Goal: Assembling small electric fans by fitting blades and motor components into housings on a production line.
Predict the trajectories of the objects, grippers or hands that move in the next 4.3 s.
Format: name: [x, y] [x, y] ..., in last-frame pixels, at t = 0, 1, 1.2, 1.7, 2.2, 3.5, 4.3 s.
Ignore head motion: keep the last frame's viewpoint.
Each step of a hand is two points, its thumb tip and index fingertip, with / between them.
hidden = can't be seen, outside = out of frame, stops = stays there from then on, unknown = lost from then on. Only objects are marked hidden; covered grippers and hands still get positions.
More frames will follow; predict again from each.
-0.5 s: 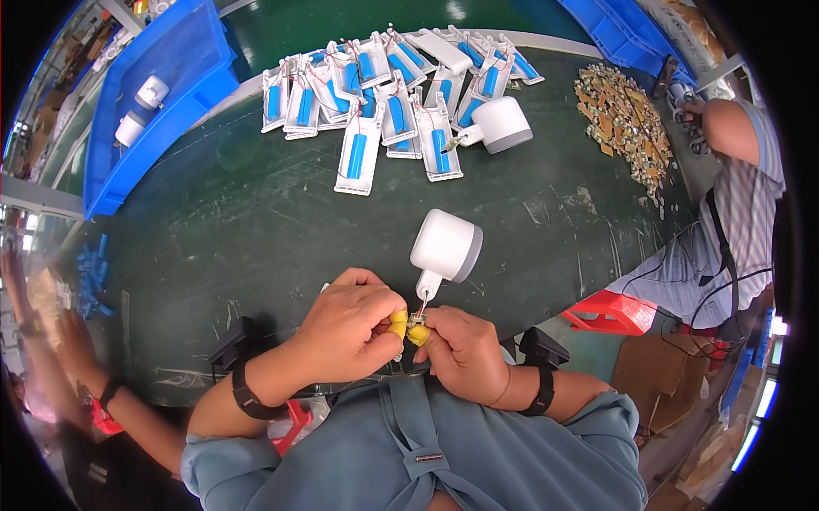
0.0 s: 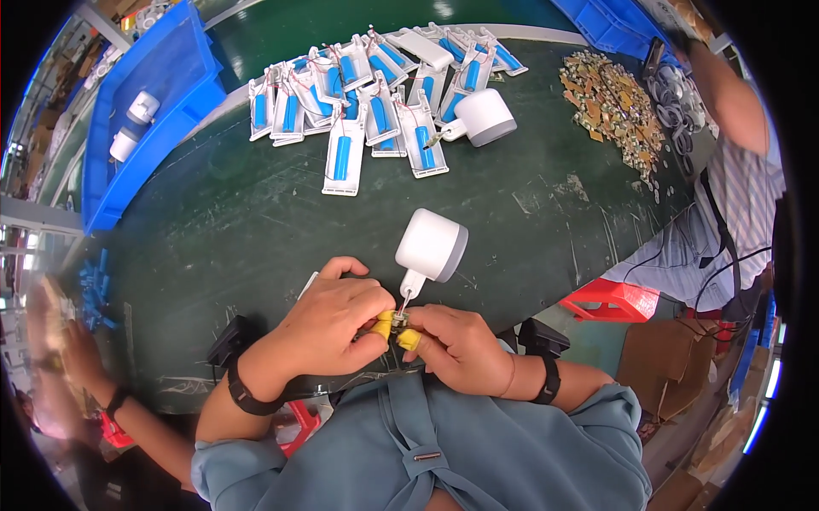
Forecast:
white fan head with wired handle: [431, 247] [374, 246] [296, 284] [120, 276] stops
white fan head with circuit board: [484, 118] [484, 118] [484, 118] [484, 118] [476, 161] [475, 173] [475, 173]
left hand: [377, 331]/[386, 315] [331, 321]/[342, 305] [226, 297]/[231, 280] [190, 292]/[187, 267] [384, 282]/[394, 263] [410, 278]/[417, 264] [494, 366]/[496, 347]
right hand: [417, 333]/[402, 325] [405, 341]/[395, 335] [432, 348]/[419, 333] [440, 159]/[429, 147] [419, 211]/[412, 203] [432, 220]/[424, 218] [338, 384]/[314, 359]

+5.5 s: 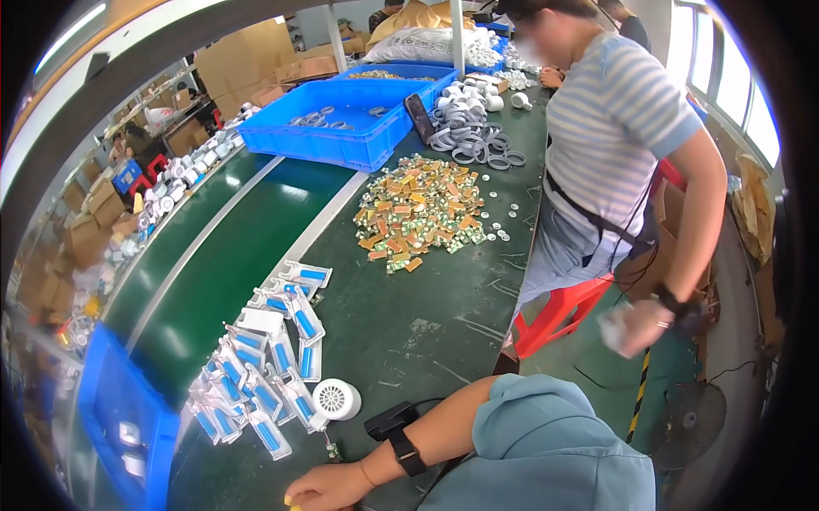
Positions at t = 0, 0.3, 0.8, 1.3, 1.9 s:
left hand: [346, 500]/[339, 487] [352, 506]/[346, 490] [356, 510]/[351, 494] [357, 508]/[352, 494] [376, 497]/[372, 483]
right hand: outside/[287, 503] [306, 508]/[297, 503] [309, 508]/[298, 503] [309, 507]/[298, 501] [326, 494]/[313, 489]

